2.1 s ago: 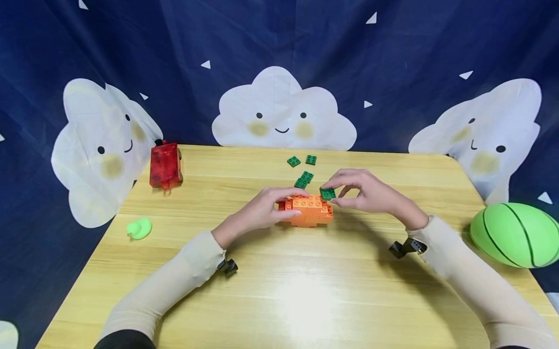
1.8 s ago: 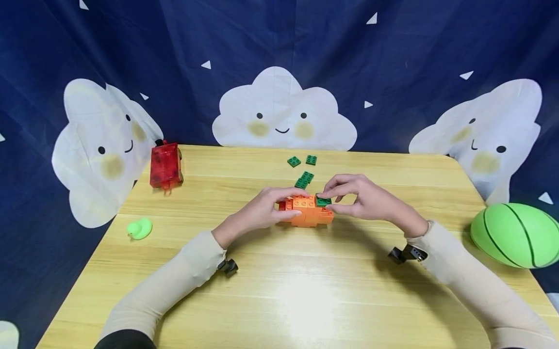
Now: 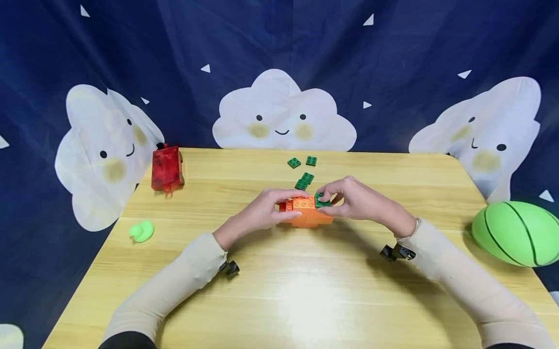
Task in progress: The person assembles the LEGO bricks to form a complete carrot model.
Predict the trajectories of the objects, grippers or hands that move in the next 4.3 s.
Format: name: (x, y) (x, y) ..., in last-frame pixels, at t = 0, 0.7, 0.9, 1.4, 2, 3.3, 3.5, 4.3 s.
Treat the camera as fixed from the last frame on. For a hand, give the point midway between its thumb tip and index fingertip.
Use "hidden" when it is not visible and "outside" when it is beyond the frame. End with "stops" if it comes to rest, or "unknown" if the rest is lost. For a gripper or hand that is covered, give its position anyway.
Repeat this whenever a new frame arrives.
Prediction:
small green LEGO plate: (301, 185) (301, 185) (301, 186) (296, 190) (295, 191) (293, 202) stops
left hand: (304, 206) (299, 182) (304, 189) (298, 191) (297, 192) (298, 206) stops

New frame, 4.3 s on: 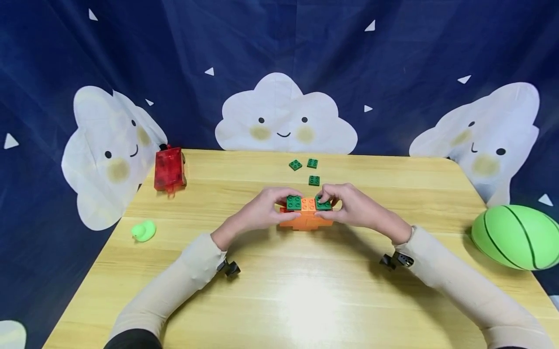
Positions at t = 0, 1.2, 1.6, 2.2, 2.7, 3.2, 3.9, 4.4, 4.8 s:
small green LEGO plate: (314, 180) (315, 181) (316, 185) (311, 200) stops
right hand: (319, 213) (315, 183) (317, 190) (310, 208) (309, 209) (310, 210) (311, 211) (317, 166) (313, 161)

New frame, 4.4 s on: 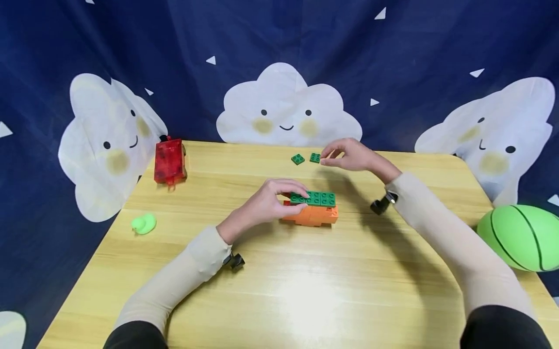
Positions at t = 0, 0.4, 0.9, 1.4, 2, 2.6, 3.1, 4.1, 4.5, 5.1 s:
small green LEGO plate: (315, 158) (315, 157) (317, 161) (330, 172) (338, 196) stops
left hand: (306, 205) (306, 204) (306, 205) (307, 205) (314, 202) (314, 205) (314, 205) (313, 206) (310, 196) (299, 164)
right hand: (321, 161) (316, 156) (316, 163) (329, 177) (336, 200) (335, 204) (332, 206) (331, 206) (324, 204) (315, 207)

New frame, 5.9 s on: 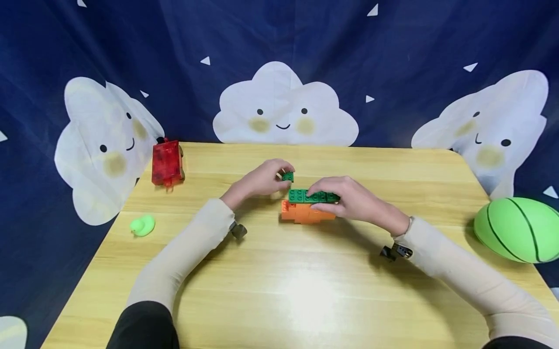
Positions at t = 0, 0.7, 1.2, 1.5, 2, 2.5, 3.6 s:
orange LEGO carrot body: (308, 210) (309, 212) (308, 211) (308, 212) (308, 212) (309, 212) (305, 196)
small green LEGO plate: (323, 198) (323, 198) (323, 198) (323, 198) (323, 198) (324, 197) (321, 171)
small green LEGO plate: (296, 196) (297, 197) (297, 197) (298, 197) (297, 197) (299, 196) (292, 171)
small green LEGO plate: (310, 197) (309, 196) (309, 196) (309, 197) (310, 197) (311, 196) (307, 171)
small green LEGO plate: (333, 198) (333, 197) (333, 197) (332, 197) (333, 198) (334, 197) (326, 167)
small green LEGO plate: (287, 176) (289, 191) (288, 196) (288, 196) (288, 196) (288, 193) (286, 168)
left hand: (291, 177) (293, 198) (292, 202) (292, 203) (291, 202) (295, 194) (287, 194)
right hand: (309, 204) (311, 206) (310, 206) (310, 206) (310, 207) (314, 205) (323, 191)

